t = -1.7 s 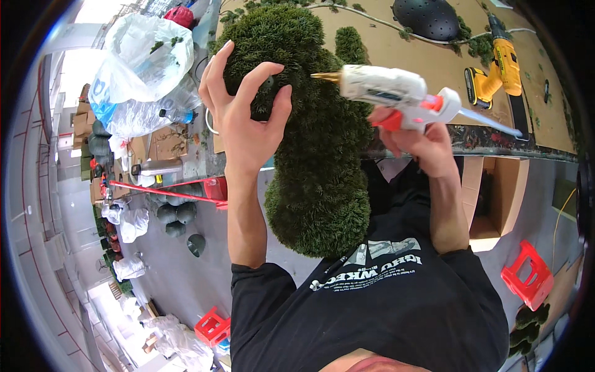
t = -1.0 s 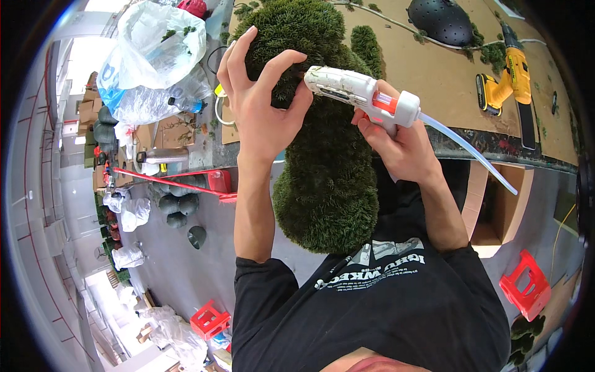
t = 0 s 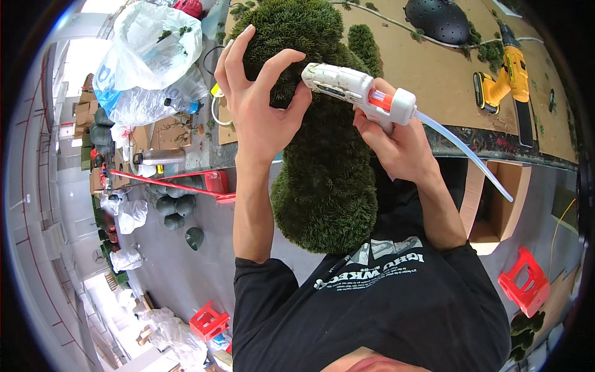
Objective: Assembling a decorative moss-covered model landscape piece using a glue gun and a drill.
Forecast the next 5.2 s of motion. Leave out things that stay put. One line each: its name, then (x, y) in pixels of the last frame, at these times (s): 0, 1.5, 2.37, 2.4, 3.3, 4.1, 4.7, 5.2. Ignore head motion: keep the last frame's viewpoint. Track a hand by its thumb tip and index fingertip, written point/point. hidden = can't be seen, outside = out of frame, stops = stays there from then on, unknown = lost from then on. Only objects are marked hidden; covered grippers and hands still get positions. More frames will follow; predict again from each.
large moss-covered animal figure: (320, 128) (324, 126) (339, 115) (340, 116) (341, 114) (336, 120) (319, 127) (315, 125)
white hot glue gun: (359, 92) (361, 95) (439, 87) stops
small green moss tuft: (418, 33) (418, 33) (418, 33) (418, 33) (422, 37) (404, 71) (308, 70) (301, 68)
left hand: (299, 85)/(302, 55) (300, 85)/(300, 58) (292, 83)/(288, 61) (291, 83)/(288, 61) (292, 83)/(289, 60) (297, 80)/(295, 57) (300, 84)/(300, 56) unknown
right hand: (360, 126)/(358, 117) (368, 135)/(363, 121) (440, 75)/(444, 81) (440, 68)/(443, 72) (421, 45)/(423, 45) (408, 77)/(397, 64) (316, 78)/(314, 67) (308, 73)/(310, 65)

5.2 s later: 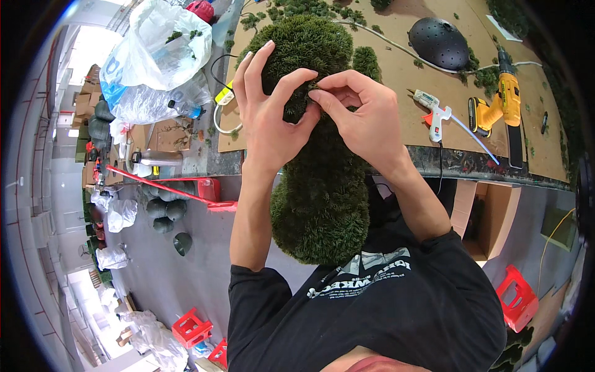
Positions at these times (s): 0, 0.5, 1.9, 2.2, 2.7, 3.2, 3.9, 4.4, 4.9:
right hand: (317, 93)/(319, 85) (315, 91)/(319, 84) (313, 89)/(316, 84) (309, 85)/(315, 82) (321, 80)/(319, 78) (313, 81)/(324, 82) (308, 87)/(329, 82) stops

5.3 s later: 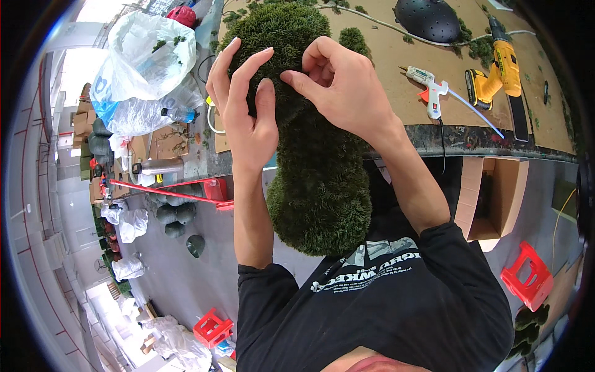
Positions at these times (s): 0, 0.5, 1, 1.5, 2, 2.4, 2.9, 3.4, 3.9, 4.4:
large moss-covered animal figure: (313, 130) (314, 128) (314, 128) (313, 127) (310, 125) (312, 128) (317, 134) (321, 143) (319, 131) (306, 123)
left hand: (264, 80)/(268, 52) (266, 81)/(275, 72) (262, 82)/(274, 67) unknown
right hand: (288, 79)/(310, 71) (290, 76)/(310, 72) (283, 80)/(310, 74) (289, 81)/(311, 73) (287, 79)/(317, 70) (283, 74)/(313, 67) (363, 97)/(354, 105) (299, 102)/(310, 100) (346, 86)/(355, 70) (314, 137)/(341, 95)

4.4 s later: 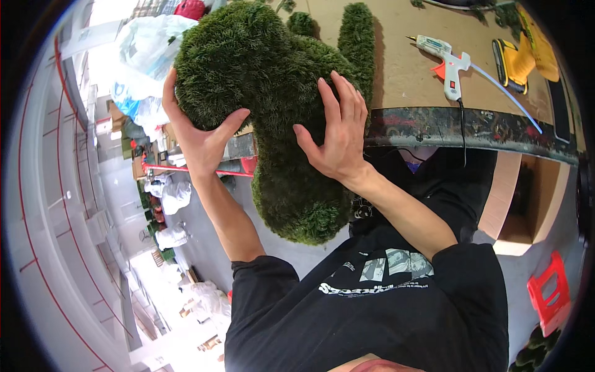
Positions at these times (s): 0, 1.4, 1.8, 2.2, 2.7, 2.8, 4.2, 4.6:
large moss-covered animal figure: (284, 116) (285, 142) (283, 140) (282, 142) (281, 141) (282, 141) (283, 141) (290, 136)
left hand: (248, 107)/(176, 69) (239, 88)/(175, 71) (238, 93)/(193, 71) (242, 85)/(212, 58) (239, 89)/(221, 59) (238, 88)/(216, 58) (239, 90)/(195, 61) (235, 90)/(196, 62)
right hand: (300, 128)/(323, 80) (260, 68)/(262, 51) (274, 91)/(256, 85) (277, 101)/(252, 91) (286, 110)/(258, 95) (289, 111)/(262, 93) (305, 102)/(301, 80) (439, 72)/(458, 79)

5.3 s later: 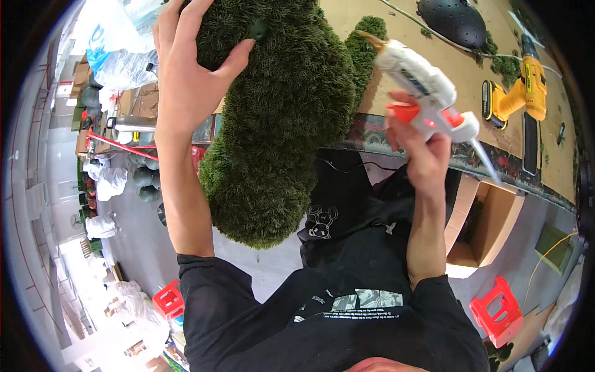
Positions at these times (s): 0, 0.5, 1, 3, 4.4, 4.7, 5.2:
large moss-covered animal figure: (270, 102) (264, 99) (261, 99) (277, 99) (295, 82) (286, 86) (273, 110)
white hot glue gun: (423, 91) (334, 83) (325, 80) (451, 103) (433, 87) stops
small green moss tuft: (426, 33) (426, 33) (426, 33) (426, 33) (434, 28) (429, 33) (352, 43)
left hand: (234, 44)/outside (236, 42)/outside (236, 42)/outside (244, 39)/outside (223, 38)/outside (234, 36)/outside (240, 43)/outside
right hand: (397, 118)/(390, 95) (320, 107)/(326, 98) (315, 102)/(325, 95) (426, 119)/(423, 109) (441, 30)/(430, 19) (438, 44)/(422, 22) (353, 38)/(327, 29)

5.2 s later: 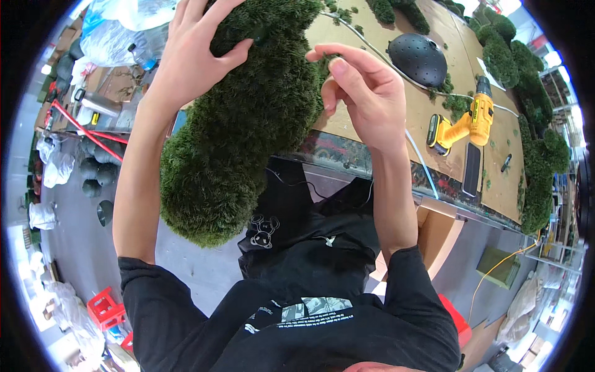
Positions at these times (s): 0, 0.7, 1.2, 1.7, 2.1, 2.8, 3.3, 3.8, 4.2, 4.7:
large moss-covered animal figure: (246, 107) (236, 110) (237, 111) (239, 112) (239, 113) (238, 111) (234, 112) (255, 103) stops
small green moss tuft: (329, 63) (272, 41) (263, 44) (265, 44) (262, 43) hidden hidden hidden hidden hidden
right hand: (334, 58)/(315, 47) (280, 42)/(279, 32) (278, 42)/(277, 35) (278, 41)/(278, 35) (274, 43)/(277, 36) (270, 41)/(276, 43) (264, 42)/(272, 46) (279, 32)/(283, 46) (269, 44)/(274, 45) (266, 46)/(273, 49)

